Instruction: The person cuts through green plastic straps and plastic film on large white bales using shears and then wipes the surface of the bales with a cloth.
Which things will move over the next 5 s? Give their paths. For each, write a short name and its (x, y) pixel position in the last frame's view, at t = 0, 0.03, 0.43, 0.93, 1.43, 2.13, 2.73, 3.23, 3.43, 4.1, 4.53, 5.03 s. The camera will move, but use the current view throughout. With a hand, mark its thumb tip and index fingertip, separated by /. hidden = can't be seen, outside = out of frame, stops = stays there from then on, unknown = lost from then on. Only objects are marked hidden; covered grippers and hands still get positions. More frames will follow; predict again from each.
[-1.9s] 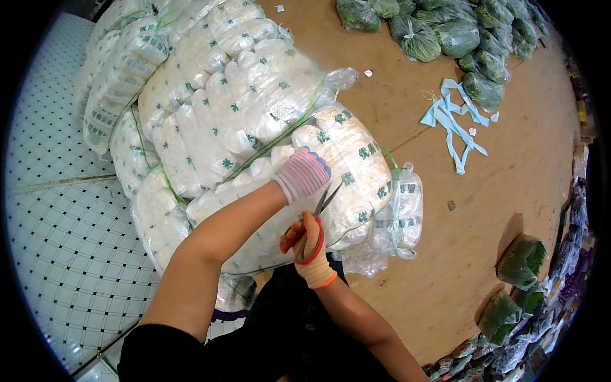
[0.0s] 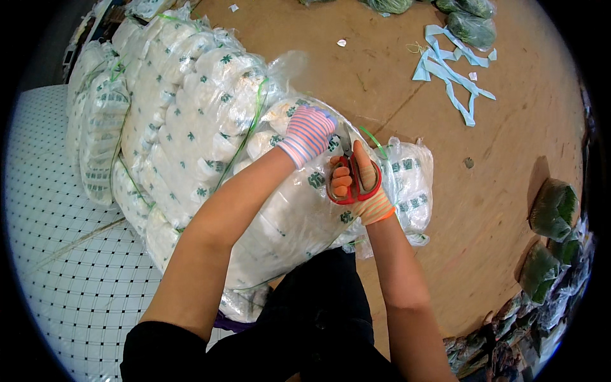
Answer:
red-handled shears: (350, 166) (350, 166) (365, 190) (434, 275) (424, 275) (394, 291) (383, 266) (241, 213) (231, 201) (259, 254) (215, 244) (296, 187)
purple cloth: (232, 323) (232, 323) (232, 323) (232, 323) (204, 324) (197, 284) (310, 243) (247, 196) (254, 188) (279, 234) (231, 254) (319, 172)
left hand: (326, 132)/(323, 130) (327, 131)/(324, 129) (307, 114)/(295, 108) (185, 181)/(172, 161) (205, 295)/(200, 298) (208, 260)/(187, 250) (282, 257)/(266, 236) (258, 267)/(258, 256) (257, 285)/(258, 273) (264, 286)/(265, 275) (264, 288)/(264, 275) (247, 284)/(236, 270)
right hand: (359, 143)/(337, 161) (360, 143)/(339, 161) (378, 178)/(350, 189) (449, 262)/(430, 261) (429, 263)/(418, 268) (388, 292)/(392, 292) (373, 270)/(375, 259) (246, 227)/(235, 201) (240, 211)/(224, 192) (265, 257)/(253, 249) (214, 241)/(207, 237) (280, 192)/(284, 172)

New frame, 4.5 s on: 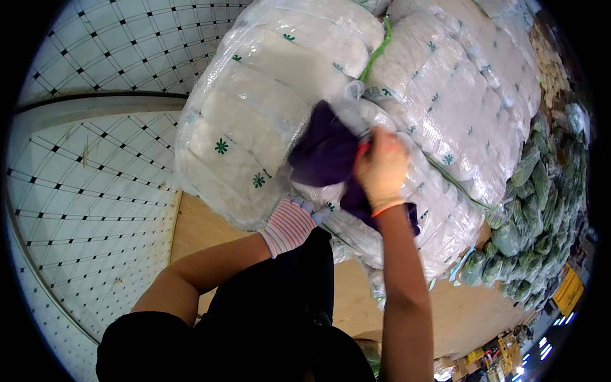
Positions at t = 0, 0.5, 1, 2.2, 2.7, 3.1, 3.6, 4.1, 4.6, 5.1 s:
red-handled shears: (364, 150) (458, 264) (397, 311) (366, 324) (364, 322) (364, 320) (392, 321) (408, 328) (375, 340) (345, 347)
purple cloth: (336, 160) (423, 228) (386, 231) (477, 252) (439, 269) (456, 276) (497, 289) (401, 334) (328, 364) (343, 334)
left hand: (311, 222)/(321, 210) (333, 218)/(345, 197) (365, 236)/(397, 222) (472, 220)/(482, 211) (444, 255)/(447, 247) (452, 247)/(462, 241) (495, 275)/(501, 261) (437, 259)/(443, 251) (504, 147)/(507, 131) (441, 242)/(450, 228)
right hand: (365, 146)/(376, 140) (453, 250)/(460, 247) (403, 307)/(398, 300) (366, 320)/(367, 317) (363, 319)/(366, 317) (363, 317)/(367, 314) (394, 319)/(391, 312) (400, 323)/(418, 327) (339, 358)/(345, 360) (350, 343)/(349, 334)

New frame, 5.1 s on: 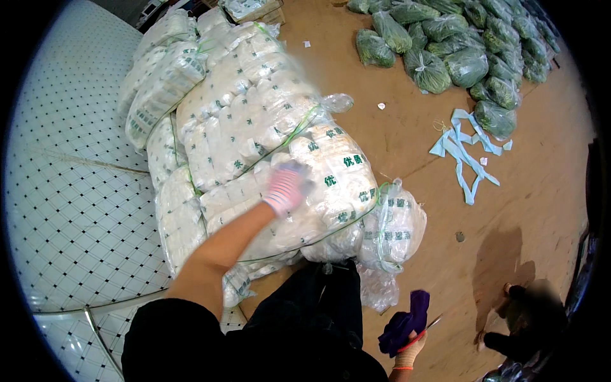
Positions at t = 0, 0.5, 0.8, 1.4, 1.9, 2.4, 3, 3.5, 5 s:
red-handled shears: (420, 334) (415, 364) (411, 377) (436, 381) (461, 381) (520, 315) (555, 141) (518, 83) (284, 19)
purple cloth: (405, 325) (401, 346) (386, 366) (433, 344) (515, 284) (517, 217) (526, 171) (492, 147) (276, 51)
left hand: (312, 185)/(307, 171) (325, 304)/(330, 295) (357, 349)/(361, 333) (452, 333)/(447, 325) (556, 258)/(550, 251) (549, 179)/(538, 167) (559, 136)/(549, 133) (489, 101)/(482, 101) (301, 20)/(276, 39)
right hand: (418, 327)/(414, 319) (397, 345)/(410, 337) (396, 379)/(405, 355) (441, 378)/(439, 373) (464, 378)/(460, 377) (519, 313)/(518, 305) (545, 142)/(547, 126) (517, 95)/(510, 84) (281, 22)/(278, 30)

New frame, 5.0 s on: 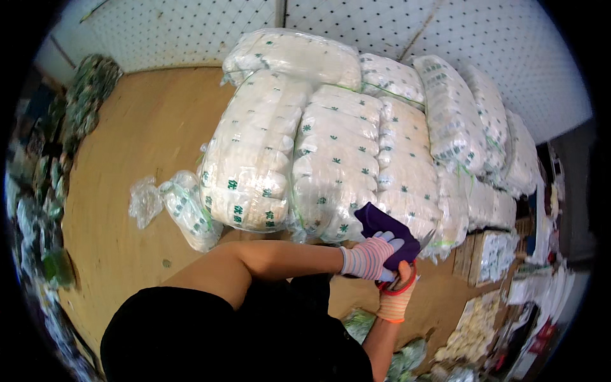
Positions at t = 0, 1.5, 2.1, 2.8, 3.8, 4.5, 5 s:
red-handled shears: (409, 265) (356, 190) (362, 193) (348, 200) (355, 148) (351, 141) (350, 133)
purple cloth: (390, 234) (430, 192) stops
left hand: (391, 279)/(396, 241) (318, 204)/(319, 191) (314, 204)/(316, 190) (315, 202)/(315, 190) (336, 177)/(332, 169) (334, 151)/(331, 151) (337, 137)/(333, 135)
right hand: (405, 259)/(404, 250) (361, 198)/(357, 187) (364, 199)/(363, 189) (341, 206)/(341, 201) (350, 144)/(351, 153) (349, 136)/(348, 150) (350, 126)/(344, 140)

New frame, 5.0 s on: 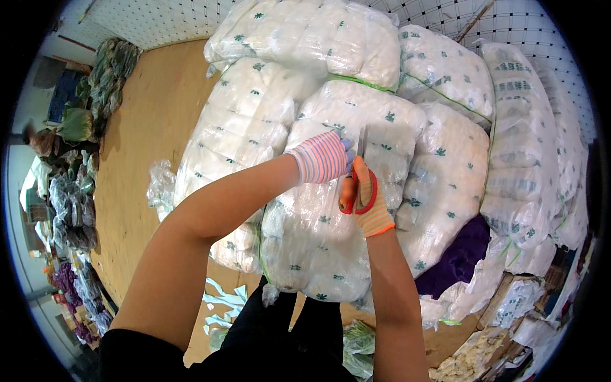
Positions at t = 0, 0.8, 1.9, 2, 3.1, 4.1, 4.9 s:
red-handled shears: (359, 170) (372, 165) (375, 141) (375, 142) (388, 127) (402, 140) (465, 310)
left hand: (340, 170)/(336, 165) (345, 140)/(344, 137) (354, 101)/(352, 97) (354, 101)/(352, 96) (361, 90)/(351, 87) (356, 86)/(347, 85) (291, 123)/(296, 112)
right hand: (358, 161)/(349, 178) (374, 155)/(356, 165) (378, 124)/(360, 139) (378, 126)/(361, 141) (394, 108)/(375, 130) (413, 121)/(387, 137) (471, 308)/(460, 296)

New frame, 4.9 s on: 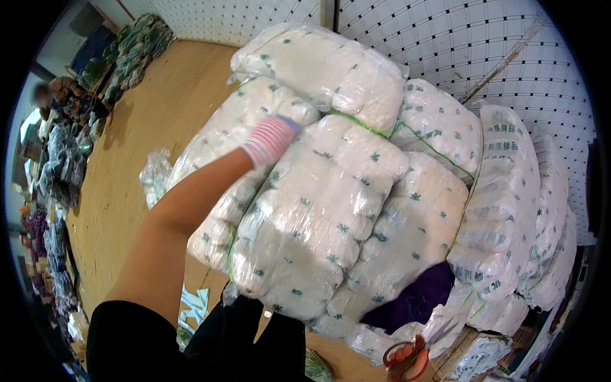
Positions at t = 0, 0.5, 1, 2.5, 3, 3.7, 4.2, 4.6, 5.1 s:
red-handled shears: (418, 350) (361, 272) (336, 248) (302, 286) (307, 295) (286, 305) (287, 314) stops
left hand: (288, 143)/(295, 135) (282, 247)/(285, 243) (285, 254)/(291, 251) (265, 292)/(265, 292) (259, 300)/(256, 300) (257, 300)/(255, 298) (257, 301)/(257, 298) (253, 290)/(258, 287) (256, 281)/(259, 273)
right hand: (425, 348)/(415, 335) (361, 284)/(368, 265) (339, 254)/(337, 241) (311, 289)/(309, 277) (311, 302)/(309, 288) (290, 311)/(292, 304) (288, 322)/(295, 315) stops

